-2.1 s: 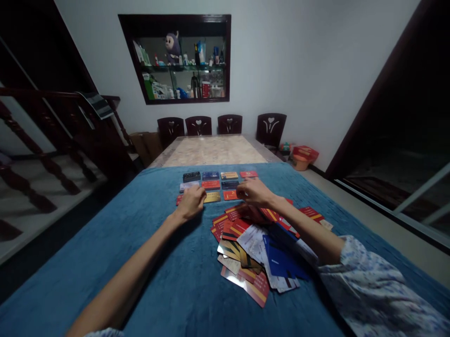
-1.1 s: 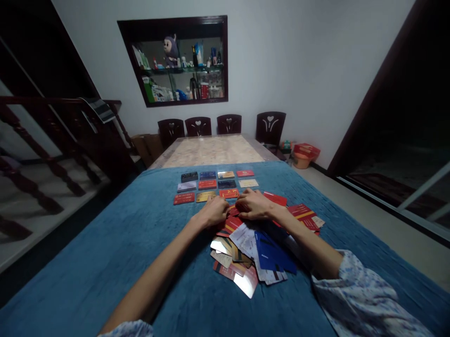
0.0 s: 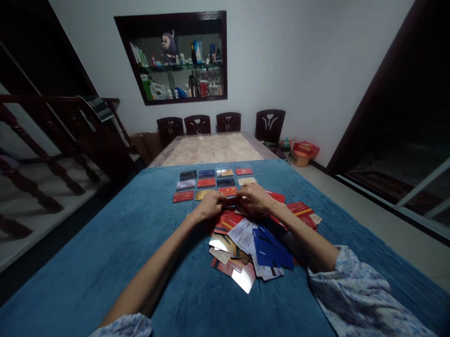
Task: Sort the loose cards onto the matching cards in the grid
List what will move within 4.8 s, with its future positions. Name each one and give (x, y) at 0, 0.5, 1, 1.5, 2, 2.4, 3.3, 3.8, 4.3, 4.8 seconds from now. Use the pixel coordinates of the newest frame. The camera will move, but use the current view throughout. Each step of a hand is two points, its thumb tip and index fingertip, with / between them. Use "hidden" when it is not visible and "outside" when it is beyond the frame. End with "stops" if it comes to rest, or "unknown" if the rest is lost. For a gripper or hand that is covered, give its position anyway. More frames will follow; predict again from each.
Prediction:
left hand: (221, 204)/(226, 206) (226, 202)/(229, 205) (221, 197)/(227, 195) (222, 195)/(225, 193) (217, 199)/(223, 193) (214, 201)/(222, 195) (214, 200)/(221, 191) (217, 206)/(223, 193) (217, 206)/(223, 196) (212, 207)/(217, 197)
right hand: (240, 200)/(238, 202) (238, 199)/(235, 198) (238, 199)/(235, 197) (238, 195)/(234, 195) (238, 195)/(232, 194) (237, 199)/(230, 193) (237, 203)/(232, 188) (237, 203)/(233, 191) (237, 204)/(233, 193) (232, 206)/(231, 197)

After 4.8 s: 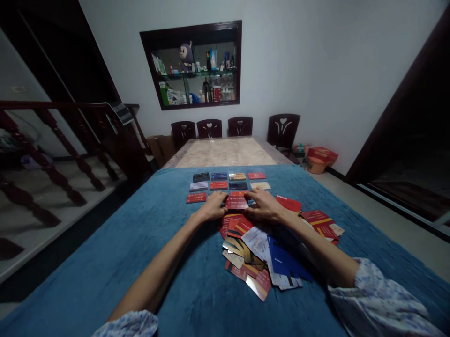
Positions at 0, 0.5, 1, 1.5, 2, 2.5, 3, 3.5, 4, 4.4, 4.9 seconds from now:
red card with pale lettering: (236, 201) (219, 200) (206, 199) (198, 195) stops
left hand: (224, 209)/(230, 199) (210, 209)/(215, 200) (197, 208)/(205, 197) (190, 204)/(195, 197) (188, 204)/(193, 196) (188, 204)/(193, 199) (187, 204)/(192, 199) (187, 203)/(191, 200) (188, 202)/(191, 199) (186, 199)/(188, 196) (196, 194)/(198, 196)
right hand: (245, 209)/(244, 200) (230, 207)/(230, 200) (216, 206)/(217, 199) (208, 202)/(209, 195) (206, 202)/(207, 197) (206, 202)/(206, 197) (206, 204)/(207, 199) (205, 203)/(206, 199) (205, 201)/(205, 195) (224, 188)/(221, 184) (254, 190)/(254, 193)

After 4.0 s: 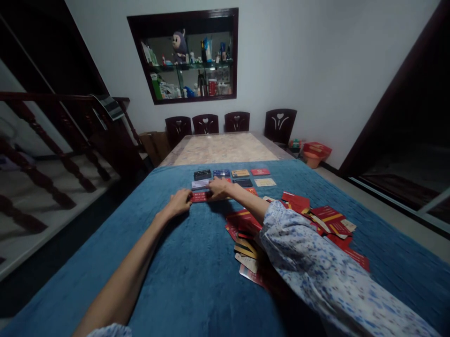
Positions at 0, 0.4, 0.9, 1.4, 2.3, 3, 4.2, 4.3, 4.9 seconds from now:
left hand: (190, 202)/(193, 198) (188, 199)/(190, 195) (199, 193)/(202, 195) (228, 198)/(232, 200) (279, 217)/(272, 214) (263, 216)/(274, 216) (272, 217)/(266, 221) (271, 217)/(266, 221) (263, 205)/(266, 211)
right hand: (209, 200)/(209, 194) (230, 185)/(225, 182) (263, 187)/(262, 191) (284, 202)/(282, 204) (283, 211)/(277, 211) (285, 211)/(269, 205) (284, 213)/(275, 210) (284, 212)/(275, 209) (281, 202)/(273, 203)

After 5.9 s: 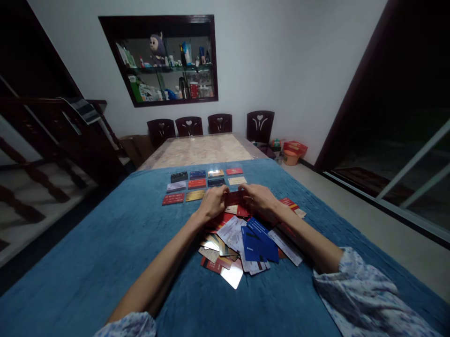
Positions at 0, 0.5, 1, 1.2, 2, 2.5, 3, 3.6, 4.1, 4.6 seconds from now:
red card with pale lettering: (234, 198) (233, 197) (233, 197) (233, 197) (232, 199) (231, 201) (219, 200) (193, 203) (180, 203) (172, 200)
left hand: (222, 198)/(228, 194) (222, 203)/(228, 194) (223, 203)/(228, 194) (224, 205)/(228, 194) (223, 207)/(226, 198) (222, 209)/(225, 200) (211, 211)/(213, 201) (188, 213)/(192, 203) (173, 212)/(180, 202) (166, 209)/(172, 200)
right hand: (246, 197)/(239, 191) (246, 197)/(238, 191) (245, 202)/(237, 189) (244, 202)/(237, 190) (241, 205)/(237, 194) (240, 207)/(236, 197) (229, 208)/(226, 197) (206, 209)/(206, 200) (192, 208)/(194, 200) (183, 206)/(186, 199)

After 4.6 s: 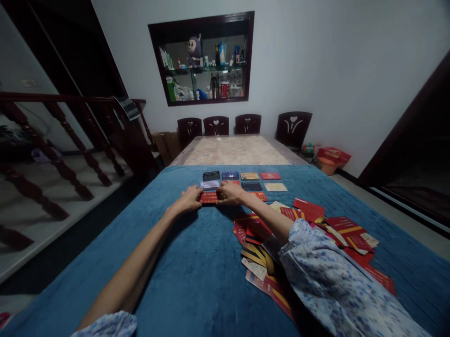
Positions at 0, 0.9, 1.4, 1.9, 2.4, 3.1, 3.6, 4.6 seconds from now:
left hand: (199, 205)/(205, 197) (197, 204)/(203, 198) (197, 202)/(203, 199) (197, 200)/(200, 195) (209, 196)/(212, 193) (250, 205)/(249, 206) (272, 209)/(263, 210) (264, 205)/(259, 203)
right hand: (217, 204)/(219, 198) (216, 205)/(217, 200) (217, 206)/(216, 199) (223, 199)/(222, 191) (254, 192)/(253, 192) (278, 203)/(275, 200) (278, 207)/(277, 204) (277, 207)/(277, 203)

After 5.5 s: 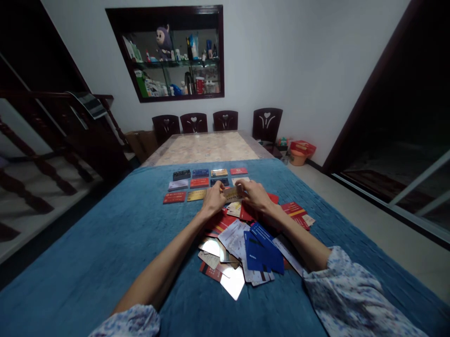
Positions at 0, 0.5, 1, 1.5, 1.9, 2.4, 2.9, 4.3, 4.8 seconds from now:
cream-gold card: (231, 194) (230, 194) (230, 193) (233, 191) (235, 191) (238, 190) (241, 182) stops
left hand: (221, 195)/(225, 190) (219, 194)/(223, 189) (219, 193)/(223, 188) (224, 196)/(226, 188) (225, 198)/(228, 189) (229, 198)/(231, 190) (231, 190)/(232, 187) (231, 186)/(233, 185) (232, 186)/(233, 185)
right hand: (243, 193)/(235, 186) (241, 194)/(235, 188) (241, 197)/(236, 187) (243, 195)/(238, 184) (244, 196)/(238, 185) (247, 197)/(242, 186) (250, 187)/(248, 183) (249, 184)/(247, 183) (249, 183)/(247, 182)

